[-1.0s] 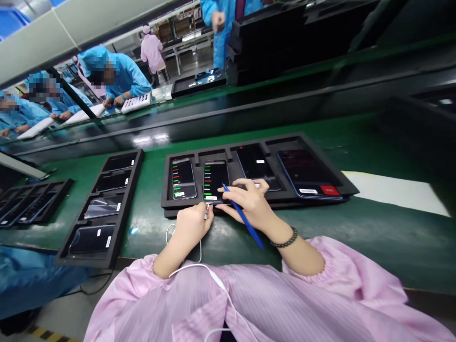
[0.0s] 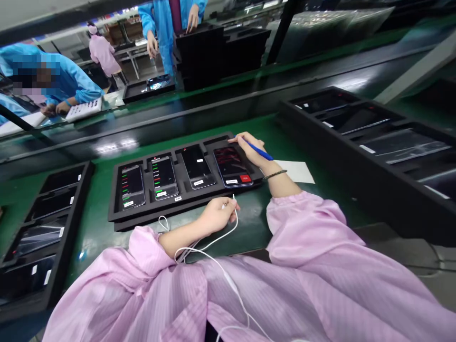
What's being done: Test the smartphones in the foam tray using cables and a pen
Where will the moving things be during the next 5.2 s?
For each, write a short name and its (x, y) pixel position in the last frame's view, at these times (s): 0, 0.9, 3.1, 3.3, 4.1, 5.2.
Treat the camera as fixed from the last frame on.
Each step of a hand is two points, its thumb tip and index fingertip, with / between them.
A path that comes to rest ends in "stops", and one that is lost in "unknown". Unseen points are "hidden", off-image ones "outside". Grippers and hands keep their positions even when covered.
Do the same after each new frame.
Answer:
blue pen: (258, 150) (260, 155) hidden hidden (272, 275) (281, 141)
white earphone cable: (203, 251) (218, 238) (214, 232) (212, 232) (213, 238) (209, 238)
left hand: (236, 197)/(238, 208) (239, 190)/(234, 203) (177, 205)/(182, 207) (179, 206)/(183, 208) (203, 223)/(197, 197) (205, 232)/(207, 233)
right hand: (237, 134)/(233, 142) (233, 144)/(233, 151) unknown

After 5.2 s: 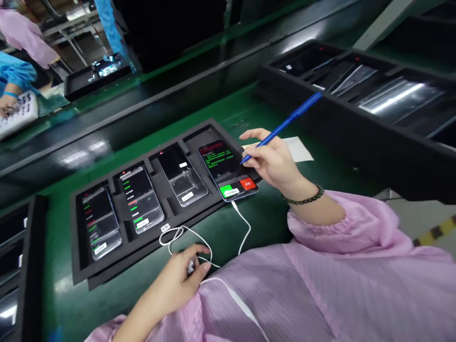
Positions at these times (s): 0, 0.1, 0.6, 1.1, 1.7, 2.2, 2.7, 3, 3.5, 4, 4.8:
blue pen: (282, 127) (287, 125) (294, 134) (321, 174) (317, 163) (289, 178) (280, 179) (284, 180) (311, 170) (313, 177) (308, 177)
right hand: (242, 150)/(243, 141) (244, 153)/(249, 145) (245, 166)/(256, 163) (244, 172)/(235, 178) (266, 173)/(255, 174) (239, 169)/(231, 168) (239, 168)/(227, 167) (242, 168)/(230, 171) (256, 168)/(257, 164) (252, 184)/(270, 192) (255, 184)/(269, 193)

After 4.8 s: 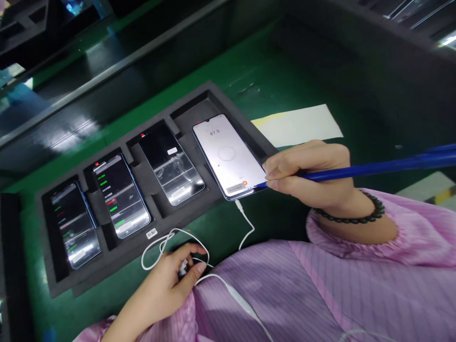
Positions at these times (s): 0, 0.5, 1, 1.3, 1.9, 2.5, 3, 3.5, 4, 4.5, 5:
blue pen: (356, 171) (353, 172) (351, 170) (351, 170) (310, 189) (312, 174) (300, 159) (312, 140) (327, 155) (313, 180) (337, 213)
white earphone cable: (209, 264) (209, 264) (209, 265) (210, 265) (210, 266) (209, 265) (208, 268) (207, 270) (205, 267) (207, 268) (207, 295)
left hand: (203, 262)/(205, 256) (204, 263)/(205, 257) (204, 263)/(204, 257) (204, 262)/(205, 257) (203, 262)/(205, 256) (204, 264)/(207, 255) (202, 264)/(205, 253) (197, 266)/(201, 251) (199, 273)/(202, 251) (197, 268)/(200, 248) (209, 293)/(213, 269)
right hand: (265, 177)/(286, 192) (266, 177)/(284, 191) (266, 176)/(295, 187) (269, 175)/(299, 186) (267, 183)/(231, 161) (263, 158)/(235, 140) (252, 140)/(232, 135) (289, 107)/(259, 110) (290, 120)/(259, 128) (265, 161)/(244, 153) (289, 191)/(247, 176)

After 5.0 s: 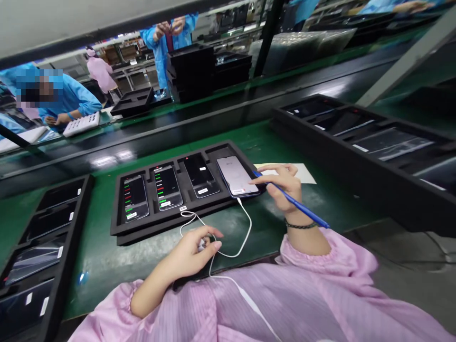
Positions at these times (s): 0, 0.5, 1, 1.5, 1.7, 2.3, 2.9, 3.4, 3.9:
blue pen: (292, 200) (300, 206) (295, 206) (284, 202) (277, 195) (274, 189) (214, 213) (198, 216) (197, 216)
white earphone cable: (217, 252) (224, 256) (227, 257) (225, 258) (224, 255) (201, 276) (176, 263) (163, 274) (166, 274)
blue smartphone: (237, 176) (237, 176) (237, 176) (236, 177) (236, 178) (230, 171) (219, 171) (218, 171) (224, 169)
left hand: (219, 244)/(222, 240) (244, 215)/(237, 217) (244, 202)/(240, 214) (240, 201)/(236, 211) (238, 200)/(240, 213) (212, 241)/(194, 266) (122, 231)/(114, 251) (124, 241)/(126, 256) (122, 244)/(123, 260)
right hand: (266, 183)/(250, 185) (274, 188)/(252, 191) (274, 190)/(252, 190) (254, 189)/(248, 186) (245, 197)/(250, 181) (244, 186)/(258, 174) (204, 203)/(196, 202) (179, 212)/(186, 203) (183, 209)/(186, 203)

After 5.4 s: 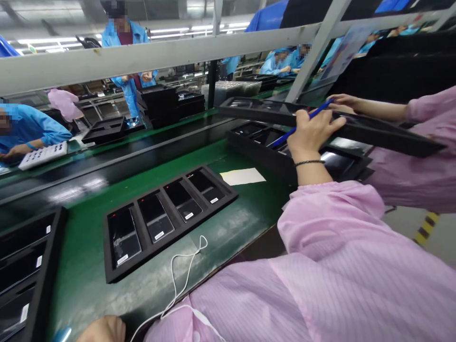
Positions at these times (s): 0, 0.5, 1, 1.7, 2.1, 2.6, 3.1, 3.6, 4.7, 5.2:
blue pen: (302, 123) (271, 147) (252, 154) (126, 214) (127, 208) (129, 218) (127, 225) (127, 224) (128, 224) (160, 211)
white earphone cable: hidden (178, 295) (167, 301) (141, 297) (144, 285) (138, 296) (155, 294) (156, 292) (160, 285) (165, 295)
black foam tray: (324, 122) (299, 147) (248, 135) hidden hidden hidden hidden hidden hidden hidden
smartphone with white label: (125, 235) (125, 235) (125, 235) (122, 235) (122, 232) (126, 241) (127, 244) (126, 242) stops
right hand: (296, 125)/(293, 120) (256, 138)/(269, 141) (225, 149)/(238, 150) (121, 212)/(127, 208) (119, 210)/(123, 206) (124, 218)/(123, 216) (119, 231)/(121, 223) (118, 231)/(119, 222) (120, 231)/(121, 225) (154, 213)/(158, 209)

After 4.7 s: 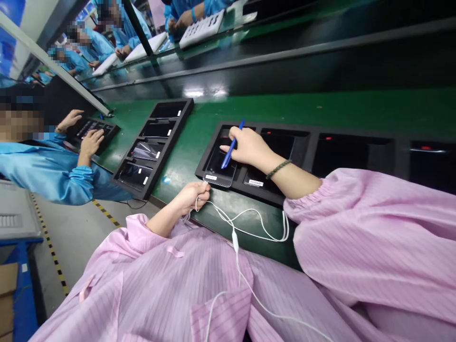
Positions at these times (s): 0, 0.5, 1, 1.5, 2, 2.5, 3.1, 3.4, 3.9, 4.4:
blue pen: (232, 146) (282, 159) (291, 164) (294, 166) (342, 177) (388, 181) (373, 191) (369, 196) outside outside
white earphone cable: (232, 222) (231, 233) stops
smartphone with white label: (264, 171) (264, 171) (270, 160) (269, 158) (275, 172) stops
smartphone with white label: (341, 157) (341, 157) (341, 157) (341, 157) (341, 157) (341, 157) (341, 180) (338, 182) stops
left hand: (211, 181)/(207, 191) (199, 160)/(194, 170) (237, 157)/(226, 144) (237, 146)/(226, 143) (211, 148)/(204, 151) (218, 156)/(212, 156) stops
right hand: (221, 148)/(226, 143) (271, 156)/(281, 154) (275, 165)/(292, 159) (274, 157)/(296, 159) (322, 154)/(344, 175) (341, 168)/(388, 179) (338, 171)/(383, 186) (338, 176)/(369, 190) outside (449, 182)/outside

